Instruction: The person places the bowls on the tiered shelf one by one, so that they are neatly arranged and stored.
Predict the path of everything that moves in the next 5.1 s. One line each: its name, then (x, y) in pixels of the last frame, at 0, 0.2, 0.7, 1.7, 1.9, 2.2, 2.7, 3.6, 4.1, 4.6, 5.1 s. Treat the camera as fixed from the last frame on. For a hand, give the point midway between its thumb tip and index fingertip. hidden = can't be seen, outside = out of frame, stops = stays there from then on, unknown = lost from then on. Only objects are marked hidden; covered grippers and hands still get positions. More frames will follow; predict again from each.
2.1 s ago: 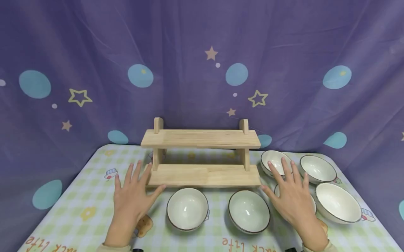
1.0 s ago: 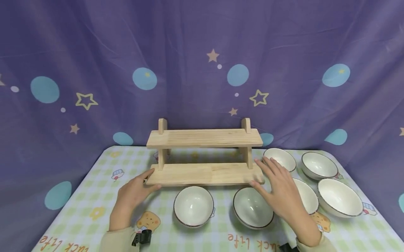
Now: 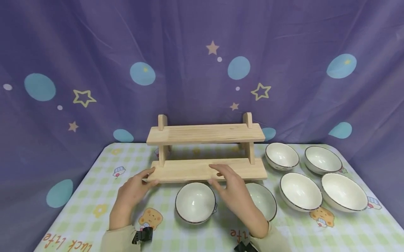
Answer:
white ceramic bowl with dark rim: (196, 203) (196, 203) (196, 203) (195, 203) (194, 203) (192, 204) (186, 203) (186, 191) (183, 183) (179, 169) (176, 158)
right hand: (205, 173) (201, 177) (198, 184) (199, 187) (199, 187) (197, 187) (193, 187) (196, 176) (193, 168) (191, 156) (188, 147)

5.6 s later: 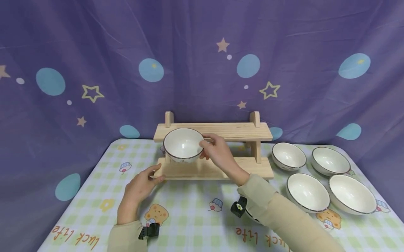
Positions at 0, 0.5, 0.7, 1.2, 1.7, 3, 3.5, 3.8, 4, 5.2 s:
white ceramic bowl with dark rim: (184, 146) (182, 136) (181, 133) (181, 128) (181, 124) stops
right hand: (195, 138) (193, 129) (192, 127) (193, 122) (191, 121) (190, 120) (197, 122) (209, 130) (218, 137) (273, 187)

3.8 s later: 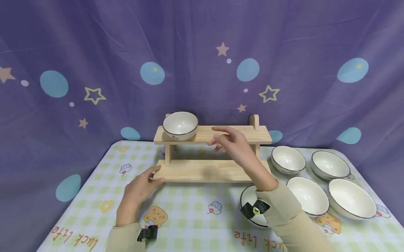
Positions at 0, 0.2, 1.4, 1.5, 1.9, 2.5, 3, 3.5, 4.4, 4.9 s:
pale green ceramic bowl with dark rim: (259, 206) (259, 206) (259, 206) (259, 206) (259, 206) (259, 206) (262, 205) (261, 205) (261, 195) (256, 185)
right hand: (209, 132) (217, 139) (272, 190) (273, 192) (274, 198) (269, 200) (269, 200) (270, 201) (272, 194) (268, 186)

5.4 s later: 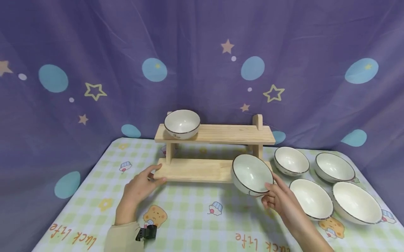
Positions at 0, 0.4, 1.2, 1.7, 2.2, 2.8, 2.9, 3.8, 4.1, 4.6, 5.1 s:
pale green ceramic bowl with dark rim: (252, 175) (245, 167) (234, 153) (231, 146) (228, 138) (225, 129) (224, 128) (221, 125) stops
right hand: (263, 174) (255, 166) (245, 154) (242, 147) (237, 138) (235, 130) (234, 129) (231, 124) (230, 123) (231, 123) (235, 135)

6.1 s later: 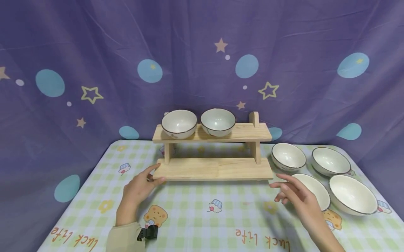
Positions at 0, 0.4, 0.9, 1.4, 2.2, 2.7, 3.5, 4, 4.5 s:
white ceramic bowl with dark rim: (309, 192) (309, 192) (309, 192) (309, 192) (309, 192) (307, 193) (307, 193) (307, 190) (303, 182)
right hand: (273, 179) (298, 191) (323, 200) (325, 201) (320, 192) (315, 188) (317, 192) (316, 189) (313, 181)

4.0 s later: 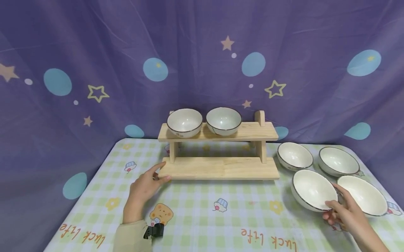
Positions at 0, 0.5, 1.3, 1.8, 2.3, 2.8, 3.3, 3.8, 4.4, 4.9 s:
white ceramic bowl with dark rim: (314, 190) (311, 183) (294, 167) (287, 155) (281, 141) (275, 133) (270, 128) (267, 125) (263, 124) (261, 124)
right hand: (323, 190) (320, 182) (304, 165) (296, 152) (291, 139) (285, 132) (281, 127) (278, 123) (273, 122) (273, 120)

